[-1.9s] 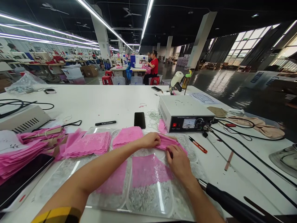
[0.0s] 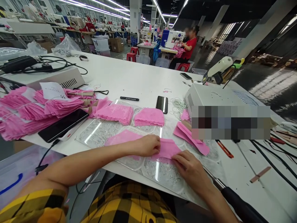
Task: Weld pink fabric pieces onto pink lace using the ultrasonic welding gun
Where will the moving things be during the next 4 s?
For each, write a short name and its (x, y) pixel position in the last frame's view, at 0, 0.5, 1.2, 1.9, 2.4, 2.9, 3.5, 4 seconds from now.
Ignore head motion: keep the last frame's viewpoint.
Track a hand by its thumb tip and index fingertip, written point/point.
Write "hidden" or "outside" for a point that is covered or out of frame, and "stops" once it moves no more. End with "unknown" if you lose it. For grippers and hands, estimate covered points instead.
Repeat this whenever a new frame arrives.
left hand: (157, 151)/(157, 155) (154, 163)/(154, 159) (152, 154)/(152, 159) (154, 152)/(156, 156) stops
right hand: (173, 158)/(170, 159) (174, 159)/(171, 160) (174, 158)/(172, 161) (189, 153)/(187, 153) (179, 145)/(178, 148) (178, 144)/(178, 148) (178, 141)/(178, 146) (176, 140)/(176, 144)

